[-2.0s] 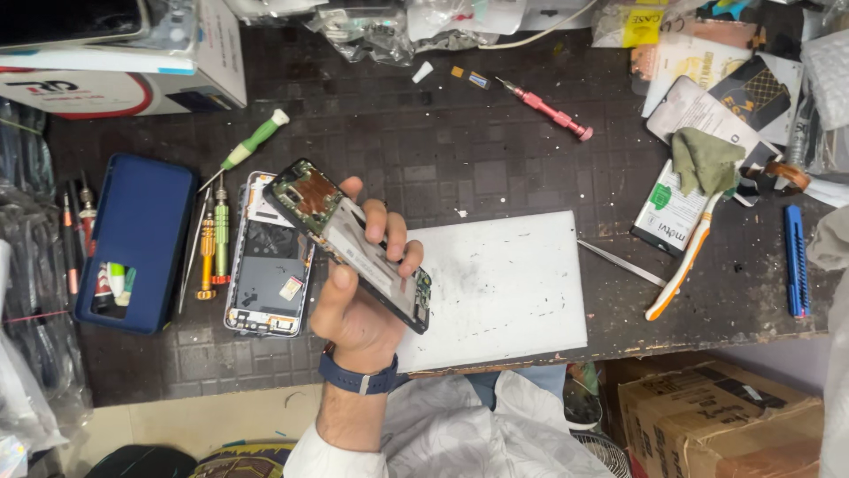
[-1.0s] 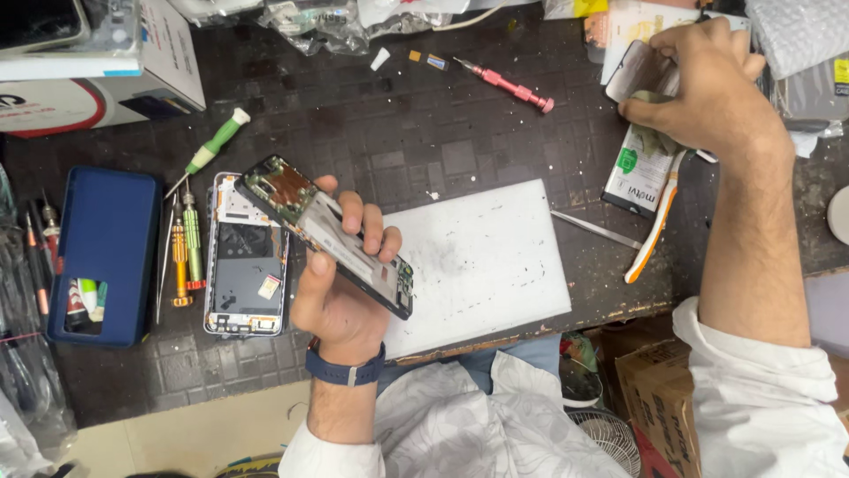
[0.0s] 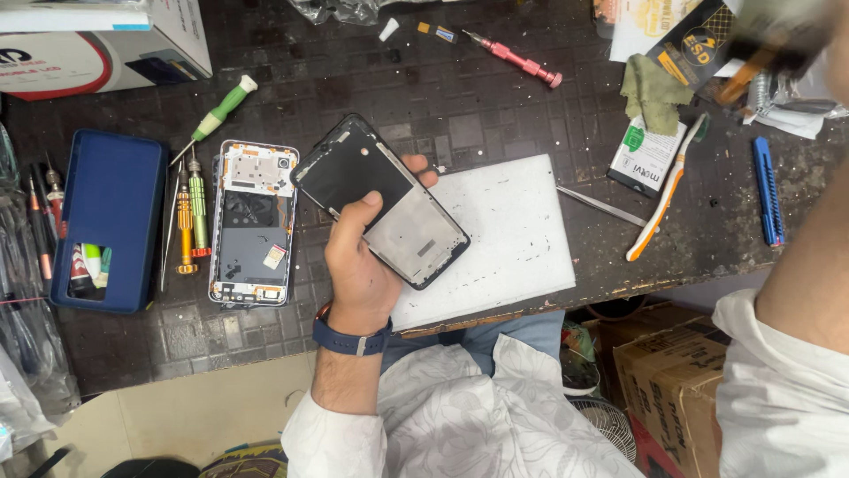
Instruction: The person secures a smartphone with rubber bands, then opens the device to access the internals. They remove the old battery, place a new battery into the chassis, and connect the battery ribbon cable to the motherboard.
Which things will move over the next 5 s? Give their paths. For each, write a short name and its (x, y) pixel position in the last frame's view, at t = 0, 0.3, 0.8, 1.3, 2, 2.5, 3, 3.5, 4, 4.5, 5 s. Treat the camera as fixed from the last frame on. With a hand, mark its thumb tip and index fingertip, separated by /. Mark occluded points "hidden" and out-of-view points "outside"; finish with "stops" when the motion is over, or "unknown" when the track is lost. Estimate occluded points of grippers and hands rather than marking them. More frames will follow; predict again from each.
phone chassis with motherboard: (382, 202) (392, 204) (438, 208) (477, 224) (482, 227) (479, 224) (473, 222) (479, 227) (480, 232) (480, 234) (483, 240)
display panel with orange ribbon cable: (783, 40) (734, 112) (657, 226) (683, 232) (694, 230) (679, 231) (655, 221) (603, 215) (570, 224) (582, 236) (559, 237)
left hand: (371, 195)/(402, 157) (310, 191)/(402, 155) (383, 219)/(438, 158) (459, 276)/(460, 164) (466, 272)/(468, 175) (461, 271)/(458, 172) (454, 271)/(456, 168) (475, 283)/(470, 175) (482, 293)/(478, 184) (483, 297)/(477, 192) (491, 308)/(486, 199)

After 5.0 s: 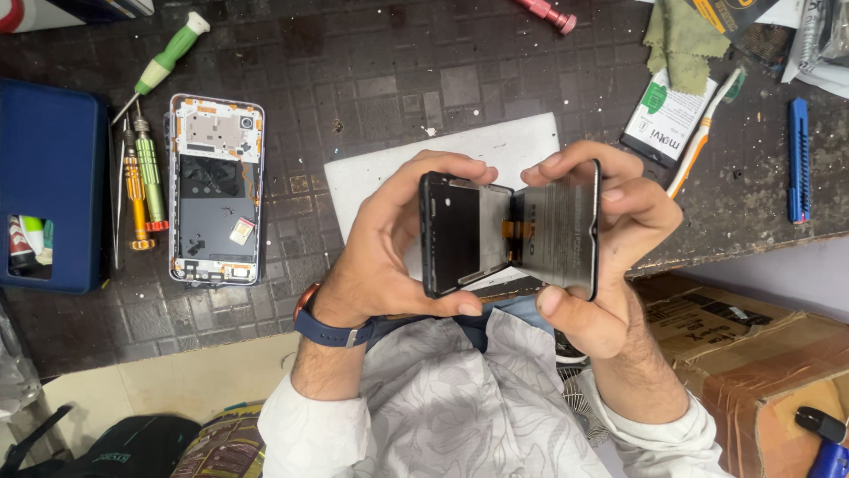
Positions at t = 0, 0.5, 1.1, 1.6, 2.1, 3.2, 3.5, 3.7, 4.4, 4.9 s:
phone chassis with motherboard: (468, 234) (468, 237) (456, 224) (467, 231) (467, 232) (461, 226) (403, 215) (415, 214) (447, 191) (430, 189)
display panel with orange ribbon cable: (558, 231) (530, 245) (490, 226) (533, 216) (502, 230) (461, 223) (406, 212) (418, 210) (454, 181) (447, 187)
left hand: (476, 315)/(473, 182) (479, 318)/(477, 185) (479, 304)/(469, 167) (483, 319)/(472, 174) (482, 319)/(471, 175) (465, 294)/(445, 171) (345, 280)/(360, 139) (357, 268)/(376, 142) (399, 189)/(382, 150) (382, 176)/(374, 135)
right hand: (538, 288)/(608, 203) (510, 292)/(565, 214) (503, 287)/(521, 187) (558, 273)/(597, 156) (548, 278)/(568, 169) (497, 280)/(533, 226) (509, 283)/(539, 244) (522, 272)/(533, 253) (573, 233)/(563, 213) (557, 245)/(539, 214)

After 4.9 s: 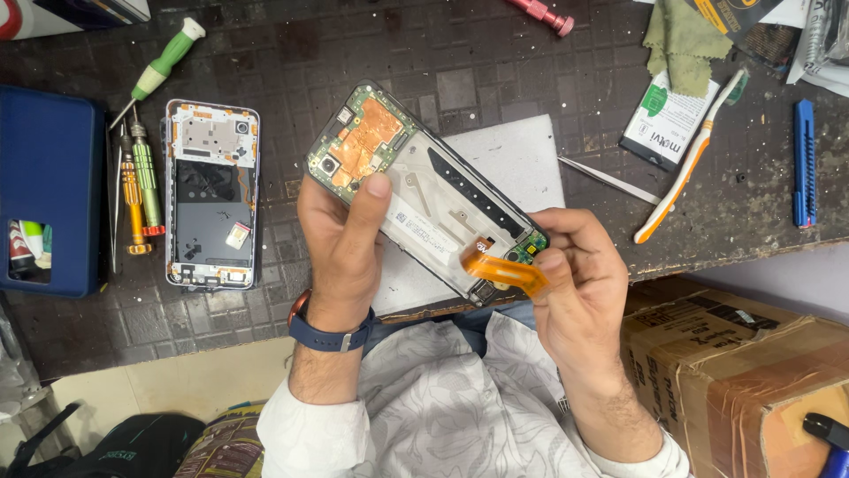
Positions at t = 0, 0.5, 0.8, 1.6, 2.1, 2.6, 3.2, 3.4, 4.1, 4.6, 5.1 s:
phone chassis with motherboard: (427, 195) (430, 206) (382, 221) (387, 226) (385, 236) (382, 241) (385, 226) (392, 214) (395, 216) (393, 220) (397, 224)
display panel with orange ribbon cable: (443, 194) (435, 201) (388, 213) (392, 220) (392, 230) (399, 219) (397, 200) (406, 186) (407, 188) (403, 196) (405, 208)
left hand: (378, 183)/(372, 142) (355, 182)/(397, 107) (374, 205)/(383, 105) (382, 228)/(389, 103) (365, 215)/(409, 118) (358, 210)/(412, 120) (379, 193)/(386, 135) (390, 195)/(382, 140) (395, 195)/(381, 142) (388, 193)/(383, 135) (400, 225)/(395, 138)
right hand: (555, 252)/(537, 220) (500, 297)/(509, 262) (466, 323)/(474, 270) (487, 327)/(473, 269) (483, 299)/(485, 273) (501, 275)/(515, 270) (467, 280)/(459, 266) (486, 271)/(469, 242) (508, 271)/(495, 245) (502, 297)/(490, 280) (492, 283)/(488, 204)

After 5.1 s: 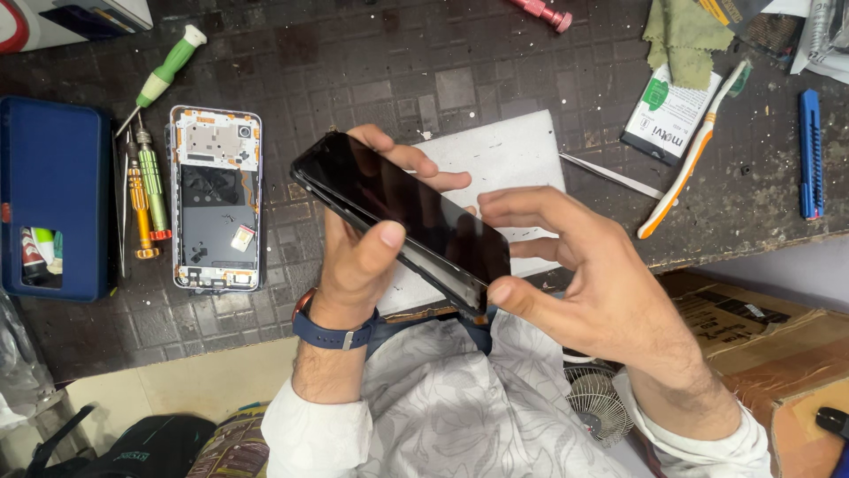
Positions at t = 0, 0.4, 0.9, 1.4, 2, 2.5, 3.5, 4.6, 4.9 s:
phone chassis with motherboard: (395, 228) (407, 223) (405, 218) (401, 217) (397, 215) (400, 212) (392, 204) (388, 237) (433, 184)
display panel with orange ribbon cable: (403, 212) (414, 211) (410, 205) (406, 204) (402, 203) (405, 204) (394, 199) (389, 233) hidden
left hand: (397, 230)/(392, 142) (416, 236)/(401, 131) (419, 233)/(389, 108) (414, 227)/(385, 109) (412, 224)/(381, 108) (405, 219)/(378, 104) (406, 229)/(395, 114) (399, 279)/(380, 181) (395, 185)/(390, 121)
right hand: (491, 286)/(488, 206) (487, 289)/(484, 203) (489, 273)/(486, 196) (492, 268)/(488, 198) (494, 274)/(481, 216) (504, 268)/(497, 206) (485, 278)/(488, 225) (469, 312)/(477, 271) (518, 262)/(510, 223)

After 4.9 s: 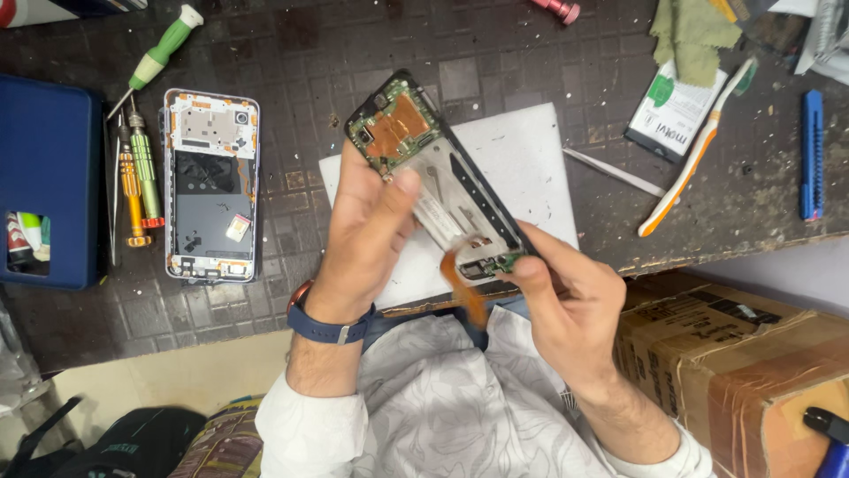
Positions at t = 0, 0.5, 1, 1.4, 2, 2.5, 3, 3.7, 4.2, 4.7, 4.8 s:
phone chassis with motherboard: (440, 183) (464, 206) (472, 216) (483, 214) (472, 232) (465, 230) (464, 214) (474, 215) stops
white foam pad: (454, 206) (454, 206) (454, 206) (454, 206) (450, 238) (438, 242) (435, 222) (451, 225) stops
left hand: (405, 182)/(400, 120) (397, 168)/(402, 120) (400, 168)/(407, 153) (401, 166)/(403, 154) (387, 213)/(372, 192) (436, 359)/(344, 215) (385, 308)/(367, 166) (401, 264)/(417, 168) (407, 269)/(427, 170) (418, 269)/(436, 173) (425, 221)/(431, 165)
right hand: (522, 262)/(514, 224) (536, 251)/(529, 223) (560, 206)/(542, 188) (609, 199)/(561, 178) (579, 204)/(558, 175) (552, 217)/(549, 164) (513, 268)/(515, 178) (519, 260)/(527, 174) (514, 257)/(525, 176) (502, 259)/(523, 179) (510, 255)/(527, 185)

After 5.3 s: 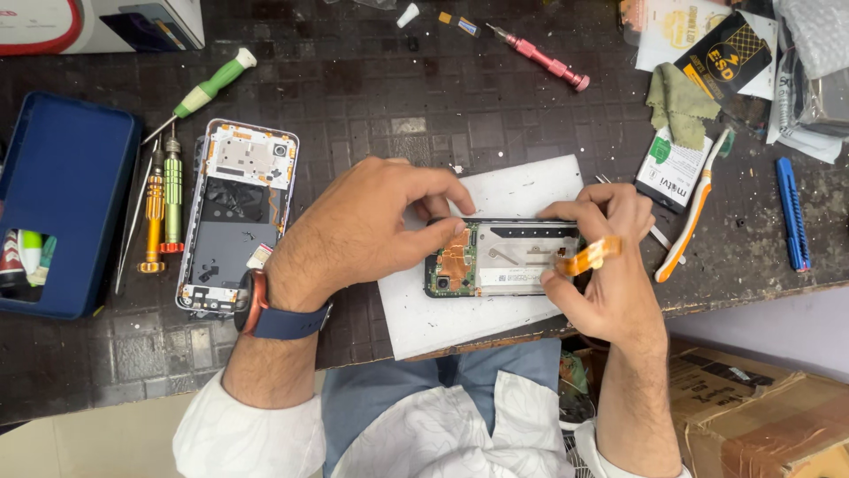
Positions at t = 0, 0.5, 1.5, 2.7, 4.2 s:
display panel with orange ribbon cable: hidden (487, 229) (451, 232) (450, 231) (460, 230)
left hand: (457, 230)/(463, 214) (458, 262)/(452, 229) (447, 263)/(457, 228) (449, 263)/(458, 228) (459, 262)/(463, 225)
right hand: (546, 281)/(549, 215) (532, 261)/(553, 214) (492, 270)/(476, 233) (492, 270)/(483, 242) (482, 277)/(467, 255)

